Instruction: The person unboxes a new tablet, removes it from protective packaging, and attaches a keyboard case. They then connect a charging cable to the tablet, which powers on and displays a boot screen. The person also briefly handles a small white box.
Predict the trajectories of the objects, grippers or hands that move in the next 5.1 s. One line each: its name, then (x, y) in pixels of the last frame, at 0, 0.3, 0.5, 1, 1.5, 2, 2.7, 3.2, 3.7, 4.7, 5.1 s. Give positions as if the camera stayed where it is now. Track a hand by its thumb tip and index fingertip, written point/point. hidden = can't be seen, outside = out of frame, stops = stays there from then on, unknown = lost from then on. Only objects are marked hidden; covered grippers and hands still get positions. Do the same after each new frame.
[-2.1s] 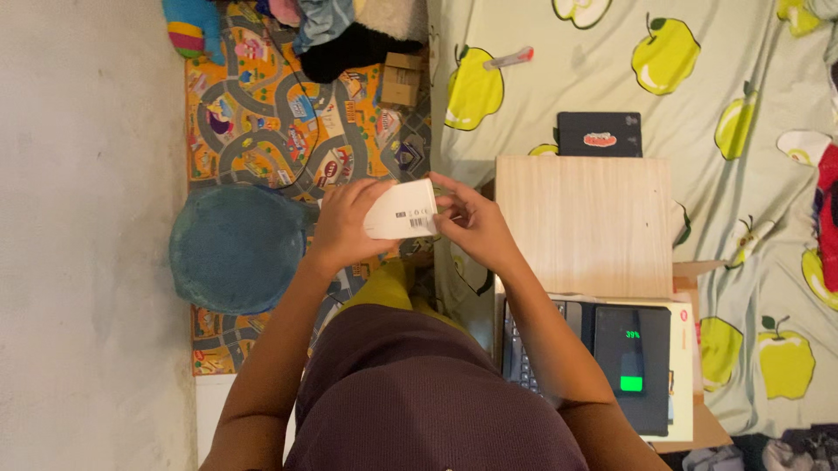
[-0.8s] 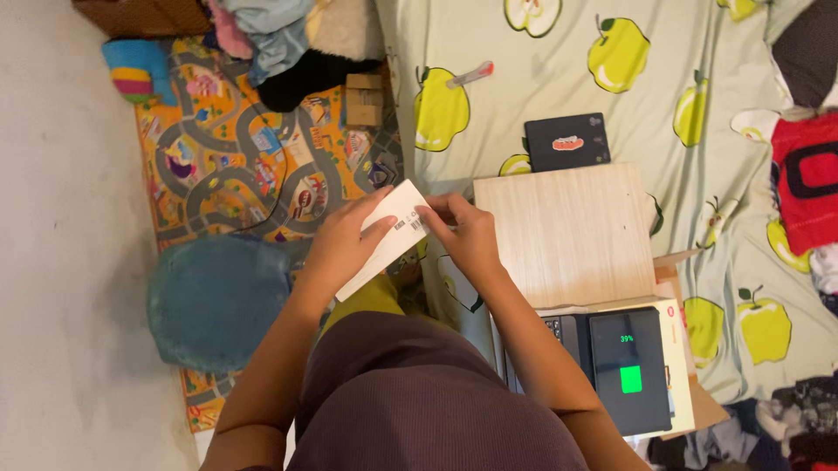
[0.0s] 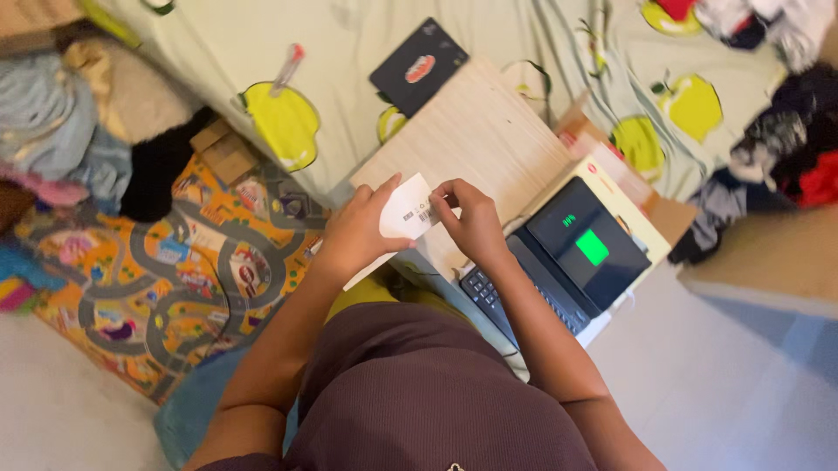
white stylus box: (380, 229) (445, 238) (477, 250) (513, 272) (516, 266) (528, 265) (541, 263) (535, 252) (508, 239) (530, 199) (530, 200)
left hand: (412, 247)/(397, 173) (466, 255)/(473, 189) (498, 266)/(503, 217) (526, 297)/(536, 254) (519, 303)/(570, 259) (525, 298)/(572, 258) (535, 289)/(587, 260) (530, 280)/(582, 265) (503, 268)/(557, 246) (542, 197)/(550, 185) (541, 203)/(551, 184)
right hand: (435, 199)/(440, 196) (503, 221)/(501, 216) (523, 248)/(537, 235) (574, 281)/(580, 282) (566, 290)/(560, 292) (581, 294)/(569, 293) (577, 295)/(587, 301) (568, 293)/(572, 288) (572, 294)/(572, 298) (566, 295)/(595, 273) (553, 272)/(558, 258)

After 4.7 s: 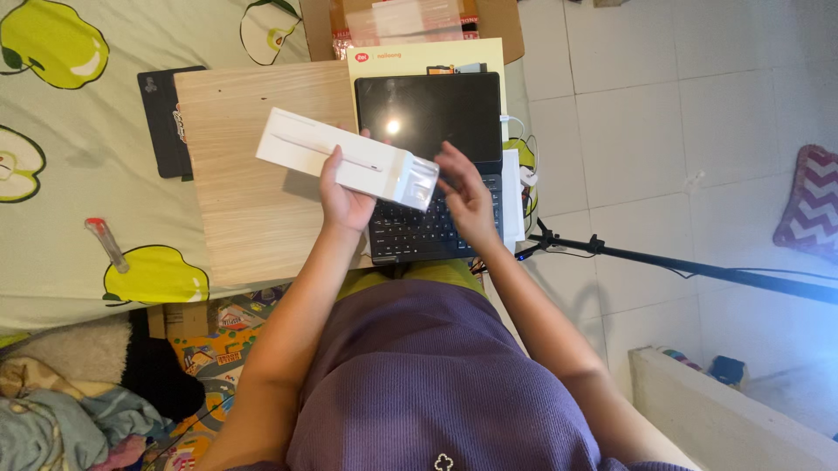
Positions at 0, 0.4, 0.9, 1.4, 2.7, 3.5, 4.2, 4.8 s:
white stylus box: (338, 157) (342, 155) (329, 144) (335, 135) (357, 113) (352, 133) (292, 194) (284, 247)
left hand: (337, 148)/(344, 125) (345, 152)/(346, 122) (336, 146)/(357, 126) (354, 144)/(366, 122) (385, 137)/(395, 125) (372, 145)/(396, 138) (329, 202)/(347, 184) (306, 239)/(320, 211)
right hand: (446, 192)/(439, 157) (424, 183)/(423, 163) (438, 187)/(437, 168) (442, 192)/(443, 174) (427, 179)/(433, 173) (445, 202)/(446, 187) (382, 205)/(384, 198) (383, 224)/(376, 206)

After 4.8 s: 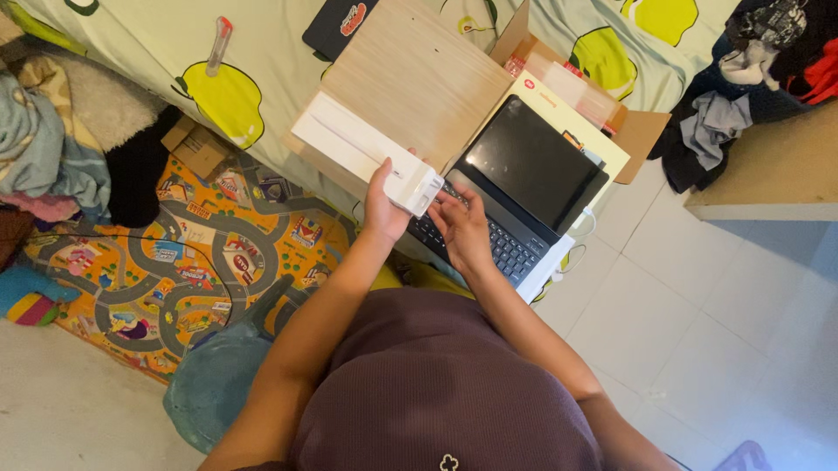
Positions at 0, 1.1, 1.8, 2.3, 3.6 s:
white stylus box: (365, 152) (480, 182) (525, 233) (514, 257) (519, 259)
left hand: (387, 162)/(413, 153) (493, 199)/(516, 207) (500, 201)/(523, 252) (525, 247)/(541, 203) (537, 233)/(549, 211)
right hand: (448, 205)/(455, 188) (500, 228)/(508, 227) (528, 246)/(543, 237) (557, 245)/(582, 240) (604, 258)/(602, 241)

